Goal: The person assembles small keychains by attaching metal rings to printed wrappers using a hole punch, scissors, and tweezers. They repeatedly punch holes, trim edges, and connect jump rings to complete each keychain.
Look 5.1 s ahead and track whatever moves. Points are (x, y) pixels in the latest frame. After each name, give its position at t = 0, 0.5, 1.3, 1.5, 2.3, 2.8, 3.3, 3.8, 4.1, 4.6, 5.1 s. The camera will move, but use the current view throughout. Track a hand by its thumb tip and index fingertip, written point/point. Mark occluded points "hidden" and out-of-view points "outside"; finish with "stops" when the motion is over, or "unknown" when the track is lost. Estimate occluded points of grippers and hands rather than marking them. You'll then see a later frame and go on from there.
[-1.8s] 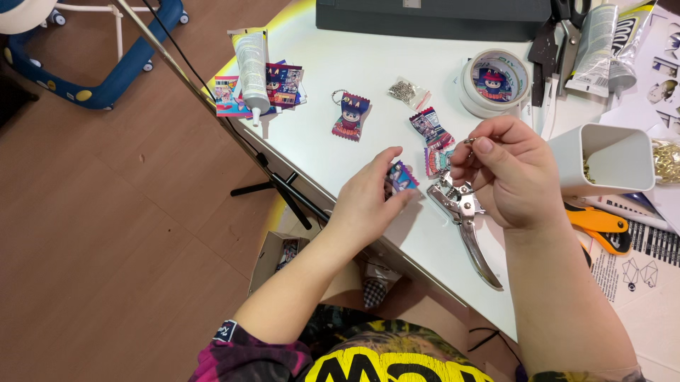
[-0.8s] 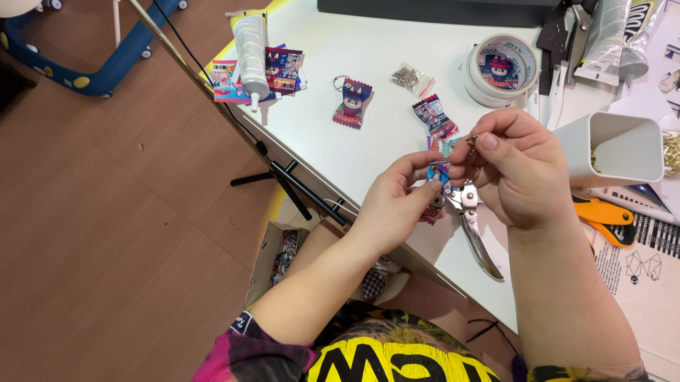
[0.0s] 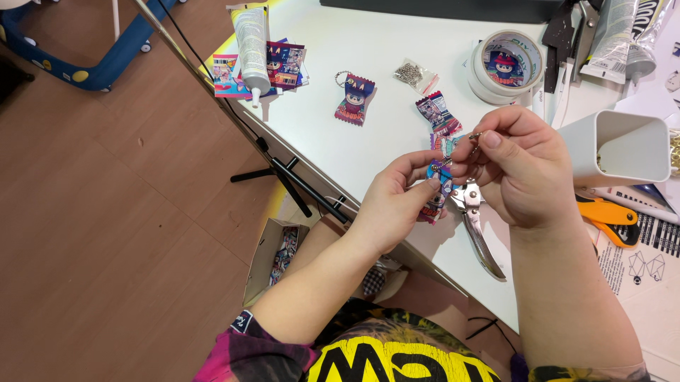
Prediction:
blue bunny candy-wrapper charm: (438, 189) (437, 188) (437, 187) (428, 193) (397, 181) (403, 181) (410, 180) (408, 191) (400, 179) hidden hidden
small metal ball chain: (475, 145) (474, 145) (468, 145) (445, 145) (415, 157) (420, 156) (419, 161) (420, 165) (421, 163) stops
left hand: (439, 178)/(444, 156) (438, 179)/(443, 156) (438, 177)/(445, 153) (417, 162)/(435, 150) (403, 151)/(411, 149) (417, 163)/(418, 153) (409, 161)/(410, 152) (414, 165)/(415, 161) (416, 163)/(417, 162) stops
right hand: (483, 135)/(483, 134) (483, 134)/(480, 133) (477, 137)/(475, 134) (456, 142)/(455, 140) (419, 160)/(419, 149) (422, 158)/(426, 148) (421, 157)/(422, 150) (420, 166)/(426, 155) (421, 167)/(427, 155) (424, 163)/(444, 151) (425, 163)/(454, 152)

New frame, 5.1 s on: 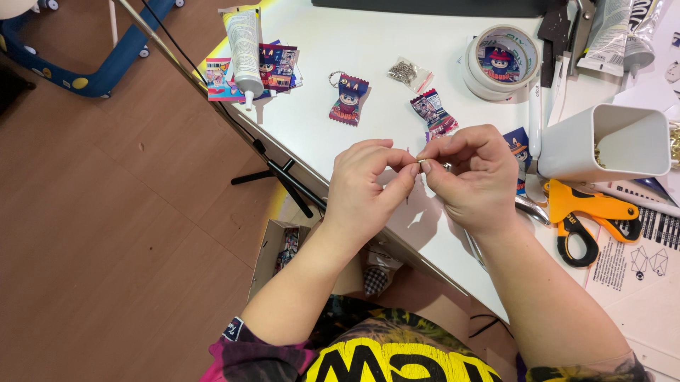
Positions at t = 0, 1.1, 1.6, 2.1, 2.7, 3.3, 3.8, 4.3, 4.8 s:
blue bunny candy-wrapper charm: hidden hidden hidden hidden (405, 176) (427, 188) (405, 187) (398, 159) (389, 163)
small metal ball chain: (420, 163) (416, 163) (416, 169) (417, 170) (417, 166) (435, 165) (374, 153) (363, 153) (357, 149)
left hand: (414, 164)/(413, 162) (409, 164)/(410, 166) (412, 171)/(409, 176) (410, 173)/(412, 173) (407, 165)/(411, 172) (434, 190)/(438, 167) (381, 150)/(408, 133) (347, 141)/(385, 122) (343, 136)/(384, 123)
right hand: (419, 162)/(448, 150) (419, 161)/(447, 155) (422, 168)/(449, 156) (425, 166)/(451, 162) (423, 163)/(446, 127) (438, 148)/(459, 123) (437, 141)/(438, 127) (398, 177)/(403, 161) (388, 176)/(393, 174)

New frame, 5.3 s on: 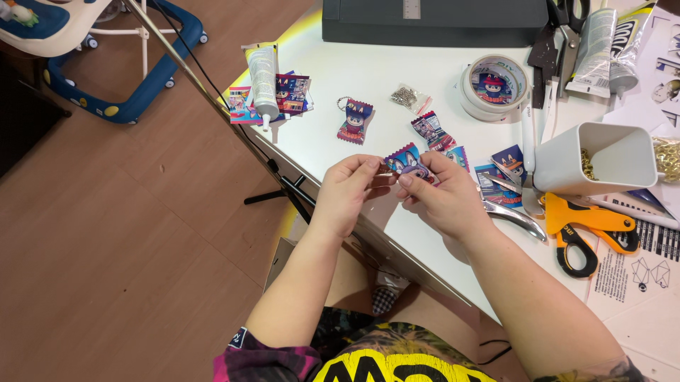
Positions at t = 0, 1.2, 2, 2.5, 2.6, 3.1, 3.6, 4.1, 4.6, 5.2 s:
blue bunny candy-wrapper charm: (410, 170) (338, 157) (348, 161) (382, 191) (386, 193) (394, 181) (385, 178) (407, 178) (388, 175) (372, 120)
small metal ball chain: (382, 166) (318, 138) (352, 146) (374, 151) (374, 152) (374, 152) (366, 142) (411, 154) (378, 136) (359, 104)
dark purple candy-wrapper keychain: (355, 121) (355, 121) (370, 114) (412, 164) (422, 170) (410, 187) (404, 165) (430, 179) (405, 166) (386, 105)
left hand: (375, 161)/(386, 162) (272, 121)/(329, 96) (325, 119)/(360, 115) (406, 145)/(414, 160) (412, 158)/(411, 164) (396, 146)/(411, 155) (318, 118)/(400, 92) (392, 134)/(461, 138) (354, 107)/(416, 93) (382, 108)/(391, 113)
right hand: (401, 178)/(403, 176) (414, 163)/(419, 150) (369, 121)/(380, 114) (423, 154)/(430, 145) (424, 162)/(430, 154) (424, 175)/(429, 167) (443, 160)/(428, 153) (448, 152)/(443, 141) (479, 135)/(439, 147) (438, 157)/(435, 152)

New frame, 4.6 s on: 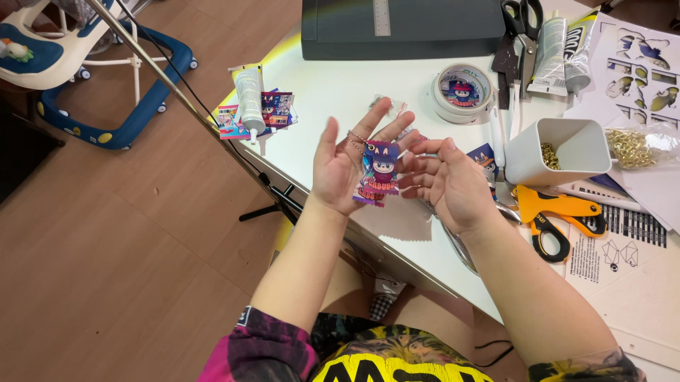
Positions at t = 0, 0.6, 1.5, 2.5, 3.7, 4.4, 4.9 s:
blue bunny candy-wrapper charm: (368, 178) (352, 129) (327, 111) (331, 118) stops
small metal ball chain: (355, 142) (338, 116) (321, 88) (322, 97) stops
dark purple candy-wrapper keychain: (381, 168) (363, 115) (356, 111) stops
teal candy-wrapper charm: hidden hidden (423, 164) (426, 161) (411, 146) stops
left hand: (332, 118)/(387, 102) (361, 118)/(369, 122) (317, 89)/(311, 77) (426, 174)/(412, 147) (407, 166)/(406, 170) stops
right hand: (448, 137)/(414, 150) (415, 160)/(412, 156) (435, 151)/(438, 146) (440, 166)/(435, 149) (409, 168)/(413, 171) (412, 164)/(415, 167) (419, 160)/(418, 161)

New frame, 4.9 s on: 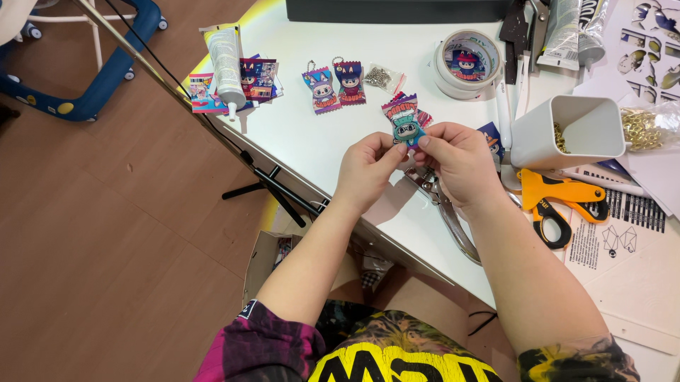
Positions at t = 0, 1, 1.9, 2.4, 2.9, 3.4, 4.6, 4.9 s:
teal candy-wrapper charm: (405, 121) (399, 125) (414, 123) (425, 158) (428, 163) (429, 166) (443, 151) (414, 113)
metal hole punch pliers: (442, 202) (445, 199) (447, 215) (441, 222) (444, 220) (444, 219) (447, 213) (456, 214)
left hand: (405, 145)/(407, 152) (400, 145)/(391, 140) (398, 136)/(407, 151) (402, 162)/(404, 188) (403, 171)/(411, 193) (403, 175)/(393, 195) (424, 166)/(418, 173) (398, 137)/(393, 141)
right hand: (418, 139)/(417, 140) (438, 231)/(466, 162) (479, 268)/(409, 202) (480, 269)/(413, 216) (492, 258)/(412, 217) (492, 258)/(417, 224) (457, 254)/(418, 212) (453, 254)/(440, 198)

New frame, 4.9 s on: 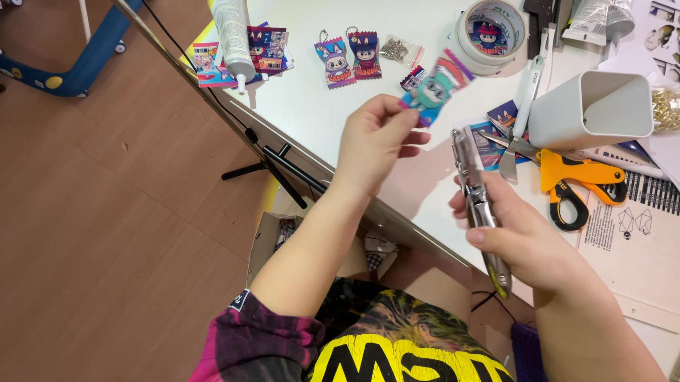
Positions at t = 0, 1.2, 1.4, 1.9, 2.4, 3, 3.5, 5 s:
teal candy-wrapper charm: (436, 89) (398, 95) stops
metal hole punch pliers: (476, 196) (441, 176) stops
left hand: (417, 115)/(412, 119) (386, 120)/(381, 123) stops
right hand: (472, 237)/(457, 180) (563, 139)/(572, 129) (550, 136)/(573, 144) (578, 130)/(584, 140) (604, 100)/(592, 97) (567, 141)/(583, 127) (603, 108)/(583, 119) (605, 90)/(594, 85)

